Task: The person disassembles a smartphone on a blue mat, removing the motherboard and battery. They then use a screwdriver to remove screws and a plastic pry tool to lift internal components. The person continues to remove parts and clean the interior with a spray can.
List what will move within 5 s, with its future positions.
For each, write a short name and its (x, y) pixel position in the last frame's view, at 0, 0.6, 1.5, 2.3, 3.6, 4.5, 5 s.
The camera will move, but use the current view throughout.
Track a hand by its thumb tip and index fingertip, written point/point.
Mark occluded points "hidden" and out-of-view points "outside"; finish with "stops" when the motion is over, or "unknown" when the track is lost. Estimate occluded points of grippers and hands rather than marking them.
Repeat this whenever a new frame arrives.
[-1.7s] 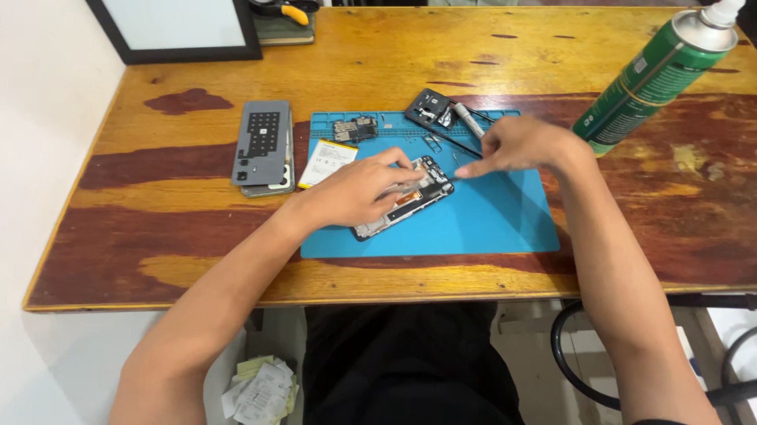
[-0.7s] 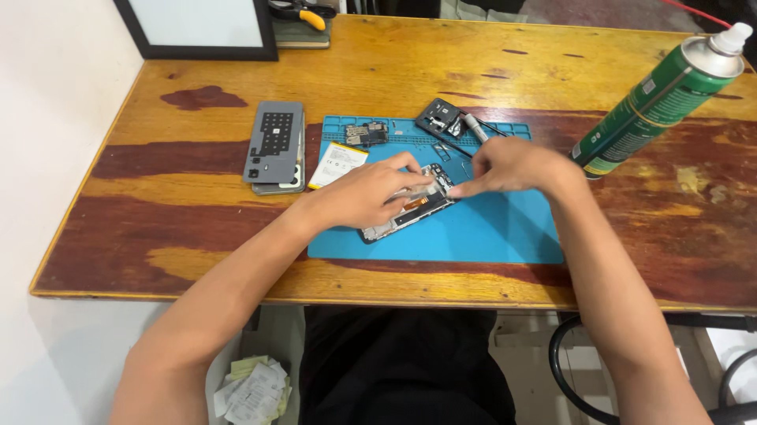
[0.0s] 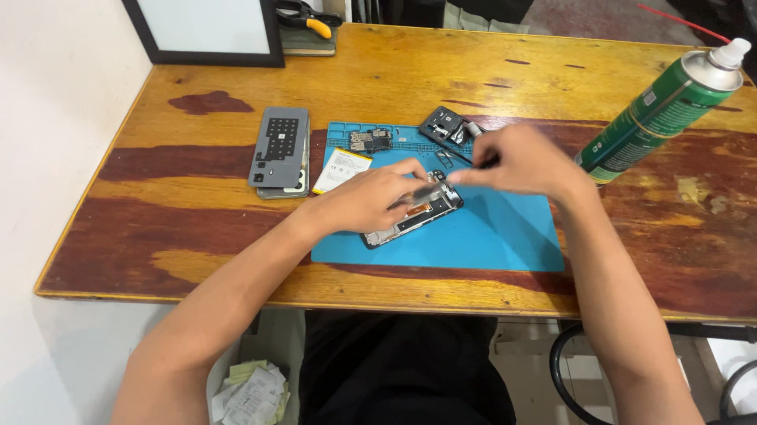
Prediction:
green spray can with red straw: (654, 114) (654, 114) (546, 145) (523, 158) (632, 122) stops
black-handled cleaning brush: (487, 162) outside (584, 72) (538, 103) hidden (463, 185) (455, 182)
right hand: (457, 186)/(486, 173) outside (542, 130)/(560, 112) (510, 155)/(536, 137) outside/(750, 91) (468, 176)/(486, 172) (459, 181)/(474, 174)

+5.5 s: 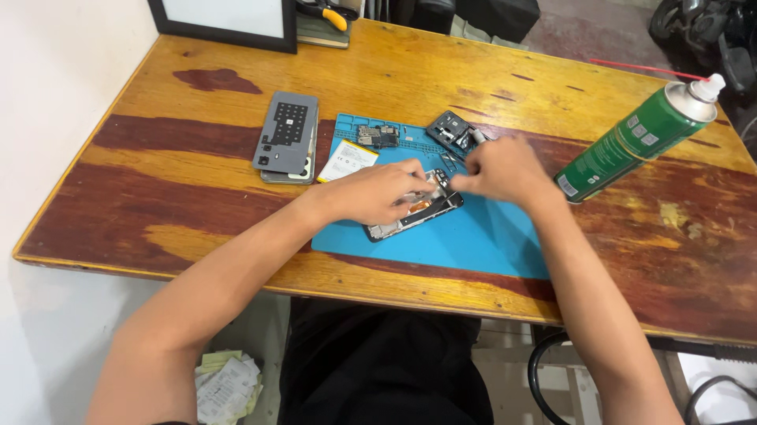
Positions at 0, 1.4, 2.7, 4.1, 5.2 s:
left hand: (409, 208)/(436, 194) (406, 207)/(436, 193) (405, 207)/(431, 195) (405, 206)/(434, 186) (432, 190)/(436, 179)

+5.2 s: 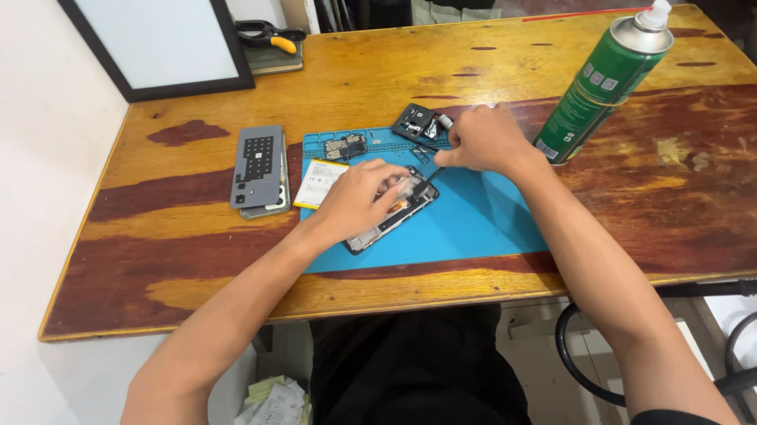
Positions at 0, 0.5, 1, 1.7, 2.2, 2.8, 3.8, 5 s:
black-handled cleaning brush: (436, 172) (433, 173) (424, 181) (420, 186) (421, 186) (423, 187) (414, 187) (413, 186)
left hand: (402, 189)/(405, 176) (406, 213)/(394, 190) (394, 211)/(390, 202) (395, 208)/(388, 201) (395, 210)/(386, 205) (390, 214)/(386, 205) stops
right hand: (438, 166)/(459, 157) (438, 165)/(460, 158) (433, 170)/(457, 167) (426, 177)/(449, 173) (421, 185)/(444, 178) (424, 177)/(446, 172) (420, 182)/(438, 176) (416, 183)/(441, 178)

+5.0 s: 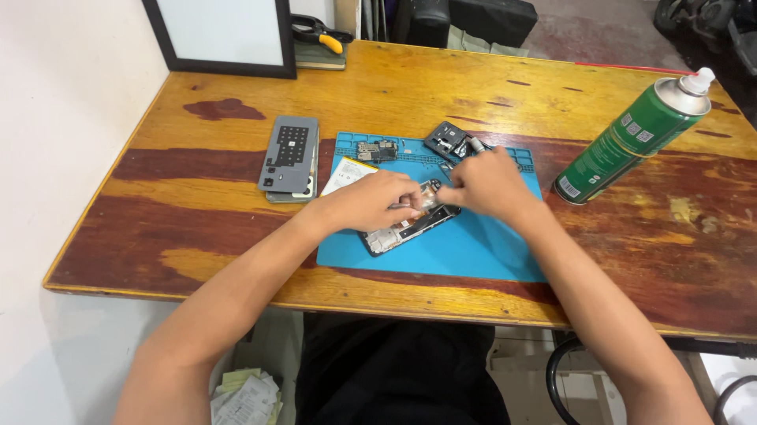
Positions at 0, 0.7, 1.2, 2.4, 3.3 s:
black-handled cleaning brush: (440, 197) (458, 198) (459, 195) (450, 198) hidden
right hand: (443, 195)/(468, 194) (457, 189)/(478, 186) (460, 190)/(482, 182) (456, 191)/(475, 186) (445, 202)/(466, 197)

